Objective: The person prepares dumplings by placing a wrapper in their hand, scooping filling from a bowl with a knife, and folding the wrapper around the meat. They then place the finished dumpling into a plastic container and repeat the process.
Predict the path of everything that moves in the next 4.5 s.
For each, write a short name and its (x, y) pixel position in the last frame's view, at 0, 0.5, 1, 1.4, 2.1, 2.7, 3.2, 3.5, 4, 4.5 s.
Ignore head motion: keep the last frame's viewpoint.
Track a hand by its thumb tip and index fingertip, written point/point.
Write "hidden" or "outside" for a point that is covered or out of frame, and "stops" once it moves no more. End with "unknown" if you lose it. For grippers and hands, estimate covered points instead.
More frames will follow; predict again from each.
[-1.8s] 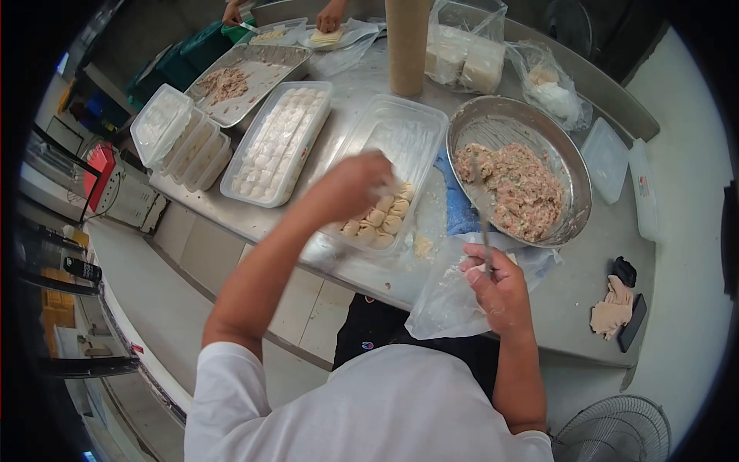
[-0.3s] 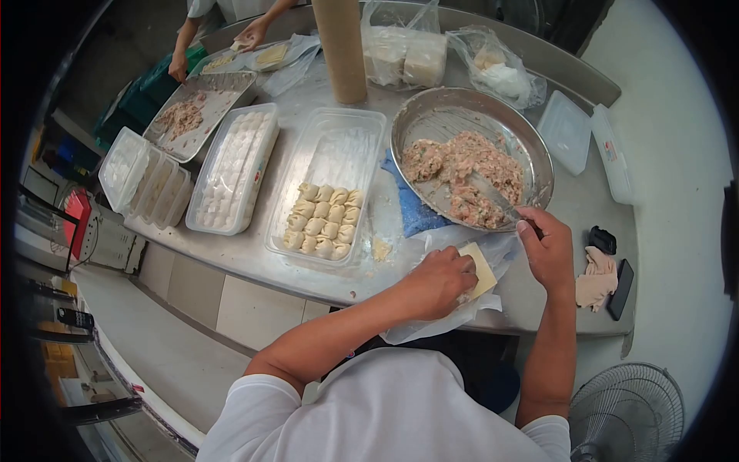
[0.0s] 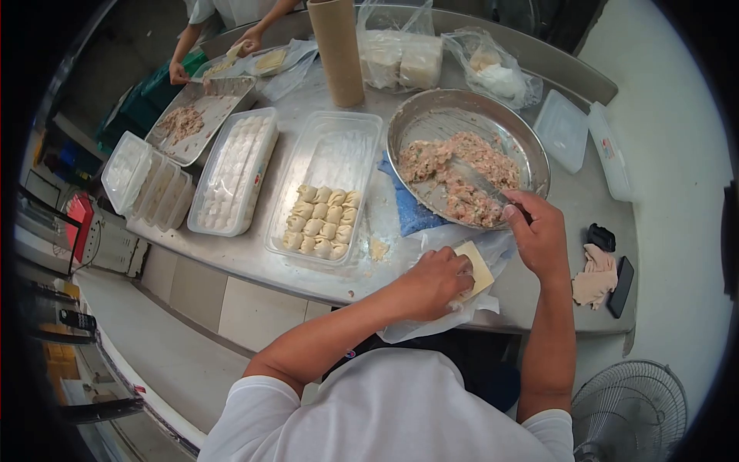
metal knife: (491, 191) (519, 206) (516, 211) (449, 230) (446, 197) (437, 233) (472, 264) (528, 239) (509, 216) (509, 228)
dumpling wrapper: (475, 269) (476, 269) (433, 216) (404, 219) (365, 198) (390, 208) (418, 250) (411, 228) (445, 254) (349, 176)
left hand: (451, 299)/(462, 285) (451, 296)/(461, 283) (402, 197)/(421, 198) (372, 195)/(399, 182) (337, 182)/(358, 167) (357, 180)/(390, 171) (425, 257)/(425, 237) (436, 220)/(429, 224) (433, 257)/(445, 230) (349, 182)/(359, 173)
right hand: (510, 206)/(507, 191) (528, 225)/(529, 206) (533, 239)/(533, 219) (496, 255)/(482, 237) (483, 203)/(473, 199) (478, 252)/(467, 237) (521, 282)/(509, 267) (482, 272)/(484, 266) (455, 243)/(447, 232) (468, 267)/(469, 251)

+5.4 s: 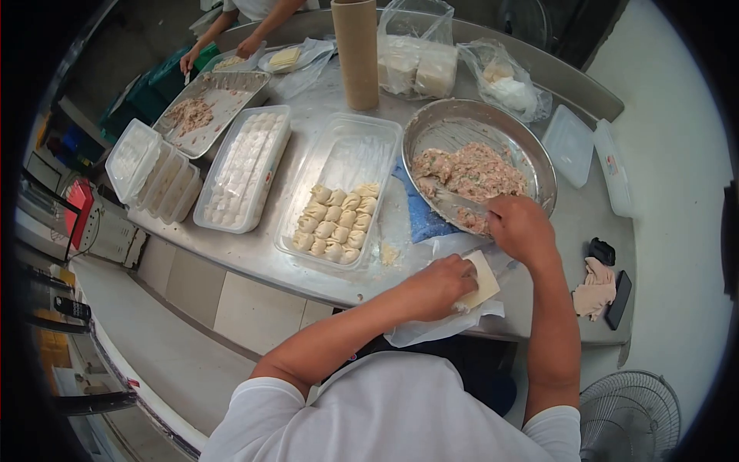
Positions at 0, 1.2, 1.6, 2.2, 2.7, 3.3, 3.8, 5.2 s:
metal knife: (464, 203) (466, 236) (490, 215) (466, 229) (473, 254) (506, 233) (490, 226) (482, 216)
dumpling wrapper: (479, 280) (433, 211) (417, 203) (425, 207) (436, 228) (470, 244) (350, 178) (355, 187)
left hand: (458, 301)/(472, 286) (412, 185)/(437, 179) (390, 179)/(416, 174) (401, 178)/(427, 174) (447, 246)/(440, 208) (468, 234)/(477, 232) (354, 182)/(357, 171) (412, 241)/(422, 212)
right hand: (496, 213)/(491, 206) (505, 267)/(499, 248) (516, 257)/(510, 235) (507, 257)/(499, 240) (501, 280)/(496, 261) (466, 260)/(461, 249) (462, 267)/(460, 254) (504, 227)/(498, 216)

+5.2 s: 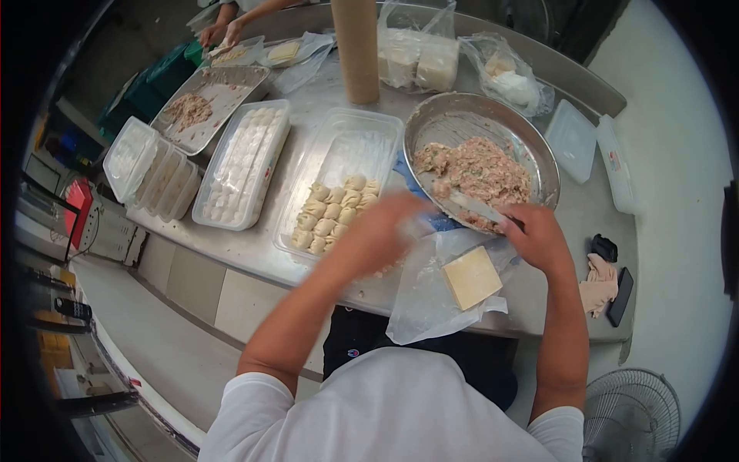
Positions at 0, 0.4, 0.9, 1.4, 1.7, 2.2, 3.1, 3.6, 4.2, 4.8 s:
metal knife: (485, 211) (492, 204) (470, 176) (489, 206) (524, 217) (484, 244) (491, 264) (516, 244) (522, 240) (535, 240)
dumpling wrapper: (472, 277) (472, 277) (487, 273) (486, 272) (473, 242) (433, 217) (436, 230) (461, 245) (346, 173) (344, 180)
left hand: (414, 237)/(425, 207) (467, 304)/(478, 285) (468, 298)/(476, 286) (466, 298)/(476, 284) (460, 243)/(471, 237) (409, 196)/(438, 188) (450, 237)/(442, 216) (470, 238)/(482, 229) (352, 174)/(351, 164) (330, 181)/(354, 172)
right hand: (507, 223)/(501, 212) (517, 217)/(513, 214) (496, 194)/(496, 189) (511, 216)/(506, 204) (546, 237)/(545, 224) (524, 272)/(520, 254) (532, 286)/(527, 272) (465, 266)/(463, 253) (474, 271)/(472, 255) (521, 268)/(519, 255)

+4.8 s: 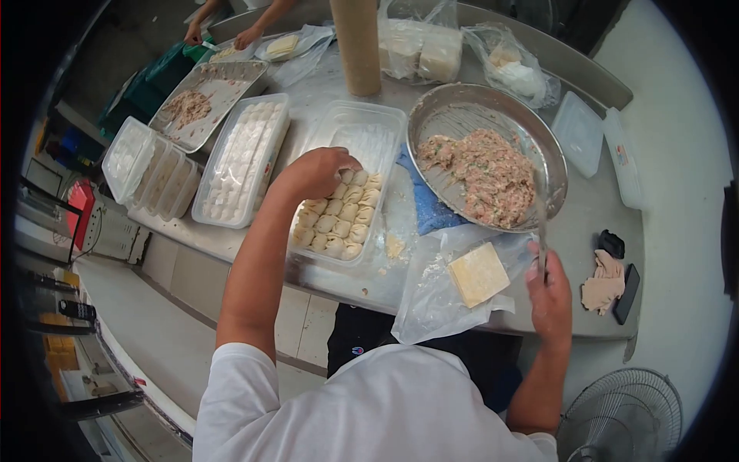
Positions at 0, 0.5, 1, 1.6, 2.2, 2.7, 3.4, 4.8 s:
metal knife: (543, 237) (511, 223) (544, 215) (496, 240) (513, 209) (472, 235) (517, 258) (531, 279)
dumpling wrapper: (478, 275) (478, 275) (492, 276) (443, 216) (431, 204) (440, 208) (515, 200) (505, 232)
left hand: (332, 175)/(356, 166) (373, 192)/(391, 178) (481, 288)/(485, 276) (430, 198)/(450, 188) (405, 184)/(431, 169) (412, 180)/(449, 173) (482, 240)/(481, 192) (453, 215)/(474, 219)
right hand: (528, 266)/(526, 252) (542, 233)/(539, 233) (558, 238)/(557, 226) (534, 261)/(523, 240) (551, 226)/(543, 215) (511, 266)/(503, 246) (518, 292)/(518, 275) (554, 302)/(555, 288)

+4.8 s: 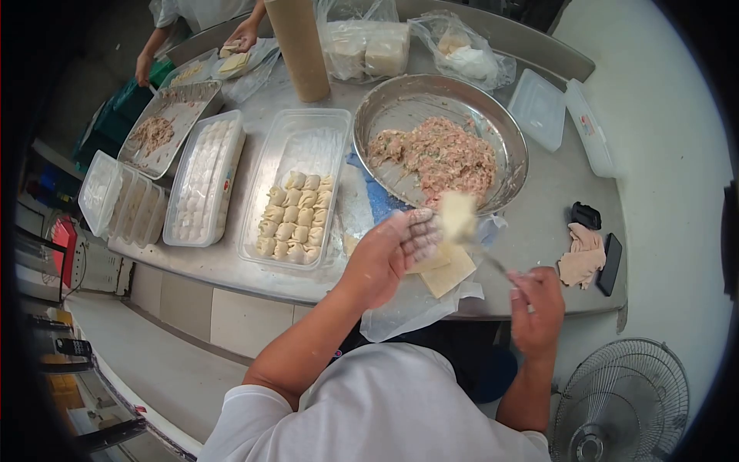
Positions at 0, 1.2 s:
metal knife: (492, 262) (424, 230)
dumpling wrapper: (457, 217) (370, 213)
left hand: (398, 207)/(424, 208) (336, 188)/(375, 177)
right hand: (521, 283)/(519, 268) (470, 253)/(462, 234)

